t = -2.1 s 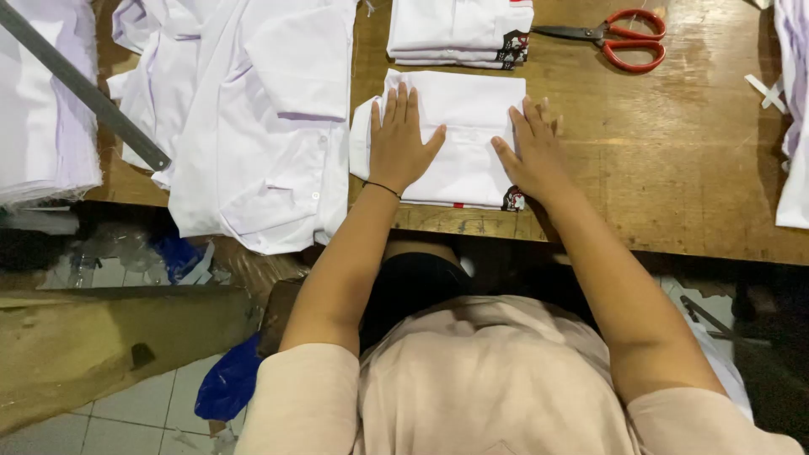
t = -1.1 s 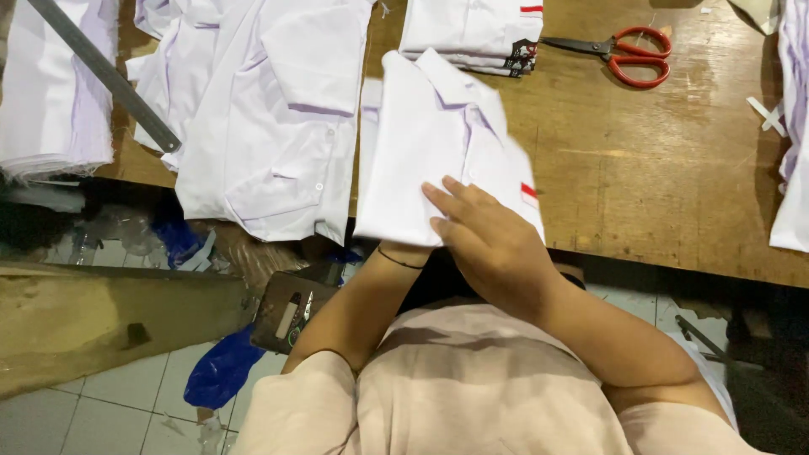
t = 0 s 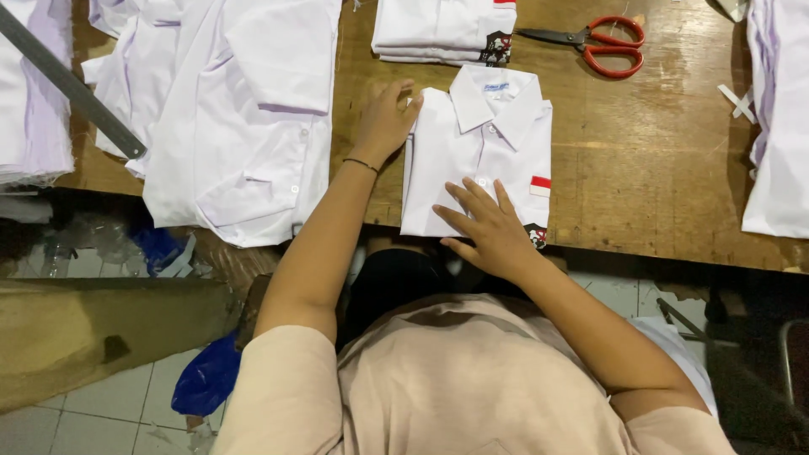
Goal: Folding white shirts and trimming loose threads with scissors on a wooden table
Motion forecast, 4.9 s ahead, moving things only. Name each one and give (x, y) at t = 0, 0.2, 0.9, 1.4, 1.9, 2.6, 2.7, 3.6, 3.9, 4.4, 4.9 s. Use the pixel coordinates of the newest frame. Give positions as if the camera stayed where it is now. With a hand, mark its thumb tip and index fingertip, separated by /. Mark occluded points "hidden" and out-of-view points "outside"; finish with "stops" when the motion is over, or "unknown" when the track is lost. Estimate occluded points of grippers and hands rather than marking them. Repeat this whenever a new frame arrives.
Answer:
left hand: (420, 96)/(414, 84) (438, 96)/(432, 90) (411, 100)/(414, 99) (434, 114)/(413, 94) (419, 93)/(418, 92) (538, 268)/(572, 230) (557, 244)/(553, 228) (487, 162)/(499, 151) (409, 93)/(409, 88) (421, 94)/(413, 97) (414, 79)/(419, 82)
right hand: (444, 241)/(436, 208) (460, 221)/(461, 198) (547, 96)/(533, 78) (542, 85)/(545, 84) (539, 95)/(539, 97) (547, 103)/(539, 88) (546, 101)/(539, 88) (541, 108)/(543, 97) (414, 228)/(414, 173) (421, 241)/(403, 191) (419, 239)/(404, 194)

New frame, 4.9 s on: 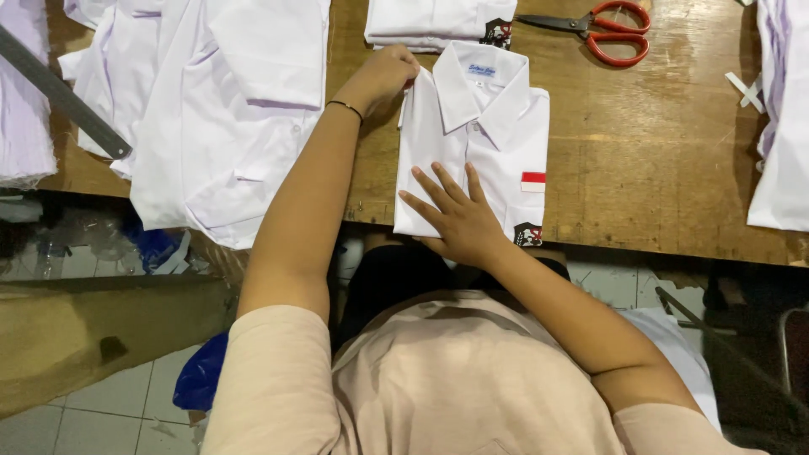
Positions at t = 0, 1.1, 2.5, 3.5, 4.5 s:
folded white shirt with flag patch: (473, 149) (493, 147) (491, 148) (478, 151) (476, 156)
left hand: (412, 71)/(417, 74) (450, 52)/(472, 36) (551, 162)/(558, 138) (469, 206)/(455, 162) (466, 206)/(454, 163)
right hand: (420, 239)/(403, 194) (474, 222)/(476, 193) (498, 232)/(512, 193) (496, 222)/(517, 174) (491, 255)/(479, 216)

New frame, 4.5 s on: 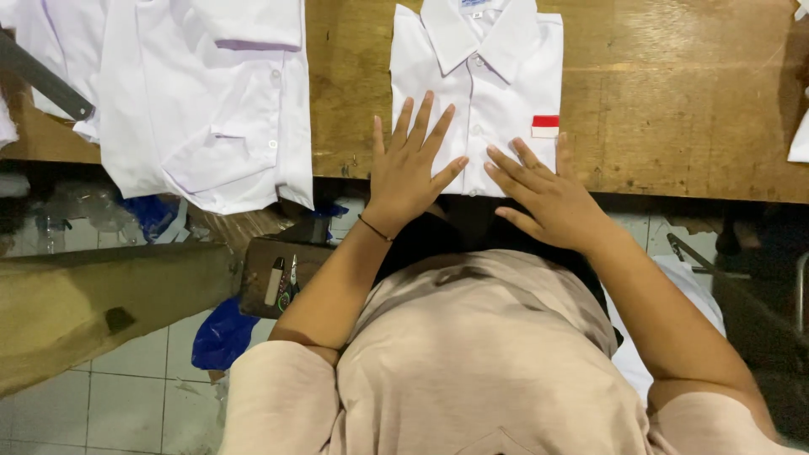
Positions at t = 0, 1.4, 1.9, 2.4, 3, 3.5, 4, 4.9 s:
left hand: (467, 158)/(452, 108) (467, 160)/(454, 106) (465, 158)/(454, 107) (564, 128)/(574, 97) (540, 96)/(558, 83) (512, 174)/(520, 161) (511, 198)/(510, 197) (396, 158)/(381, 132)
right hand: (495, 212)/(481, 169) (570, 180)/(579, 179) (576, 107)/(567, 72) (565, 112)/(562, 116) (615, 111)/(616, 114) (513, 196)/(516, 185) (515, 197)/(520, 184) (410, 150)/(407, 124)

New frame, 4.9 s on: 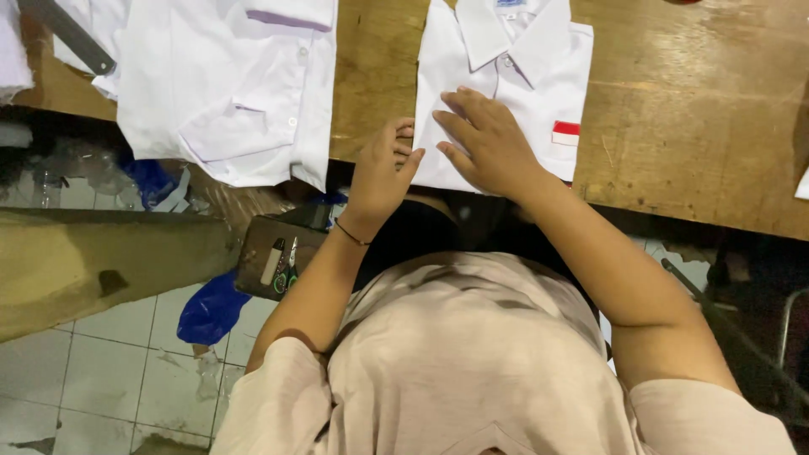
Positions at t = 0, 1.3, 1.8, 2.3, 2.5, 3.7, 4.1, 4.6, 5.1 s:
folded white shirt with flag patch: (501, 101) (496, 98) (498, 96) (501, 93) (504, 93) (511, 86) (506, 93) (507, 101) (507, 101)
left hand: (421, 150)/(409, 122) (441, 3)/(438, 12) (425, 2)/(421, 11) outside (502, 0)/(492, 18) outside outside outside outside
right hand: (437, 144)/(437, 117) outside outside/(494, 7) (508, 24)/(508, 38) (504, 25)/(505, 37) outside outside outside/(548, 3) outside/(574, 12)

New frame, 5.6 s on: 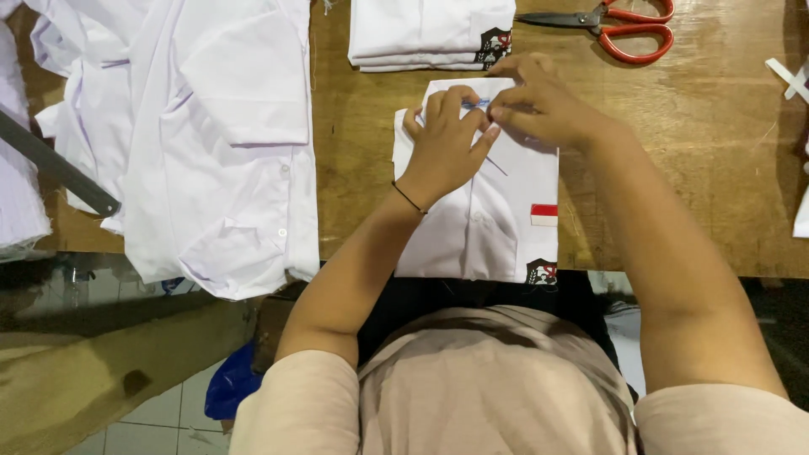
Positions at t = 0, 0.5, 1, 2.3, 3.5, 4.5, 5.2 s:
folded white shirt with flag patch: (477, 186) (478, 187) (478, 187) (472, 193) outside stops
left hand: (493, 129)/(481, 141) (478, 136)/(475, 143) (473, 141)/(460, 103) (409, 185)/(390, 158) outside outside outside
right hand: (499, 115)/(495, 123) (502, 102)/(524, 100) (497, 120)/(507, 91) (549, 167)/(547, 173) outside outside outside

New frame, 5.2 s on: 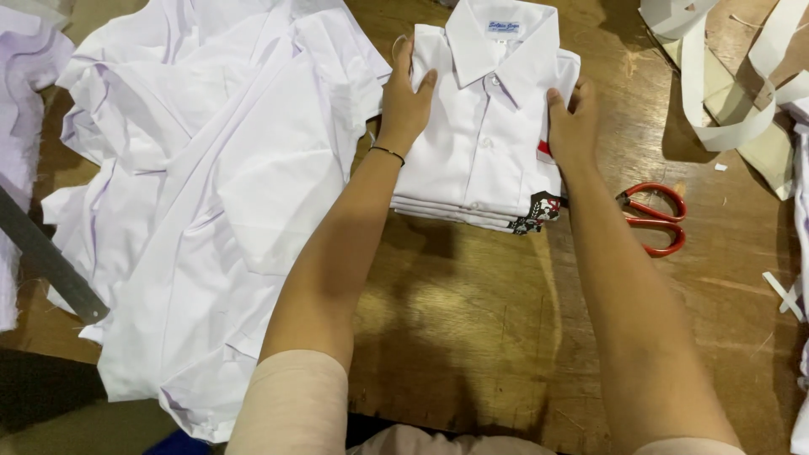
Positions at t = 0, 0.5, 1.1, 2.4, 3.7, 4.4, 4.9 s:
folded white shirt with flag patch: (485, 114) (484, 119) (482, 122) (487, 133) (480, 137) stops
loose white short-sleeved shirt: (234, 209) (234, 209) (234, 209) (234, 209) (273, 233) (286, 215) (355, 306)
left hand: (431, 73)/(407, 37) (484, 79)/(475, 39) (479, 83)/(467, 54) (463, 158)/(450, 116) (259, 262)/(227, 226) (233, 302)/(213, 266) outside
right hand: (555, 91)/(561, 85) (498, 85)/(534, 50) (504, 84)/(524, 58) (475, 153)/(504, 110) (325, 221)/(329, 203) (303, 163)/(305, 167) (588, 436)/(590, 422)

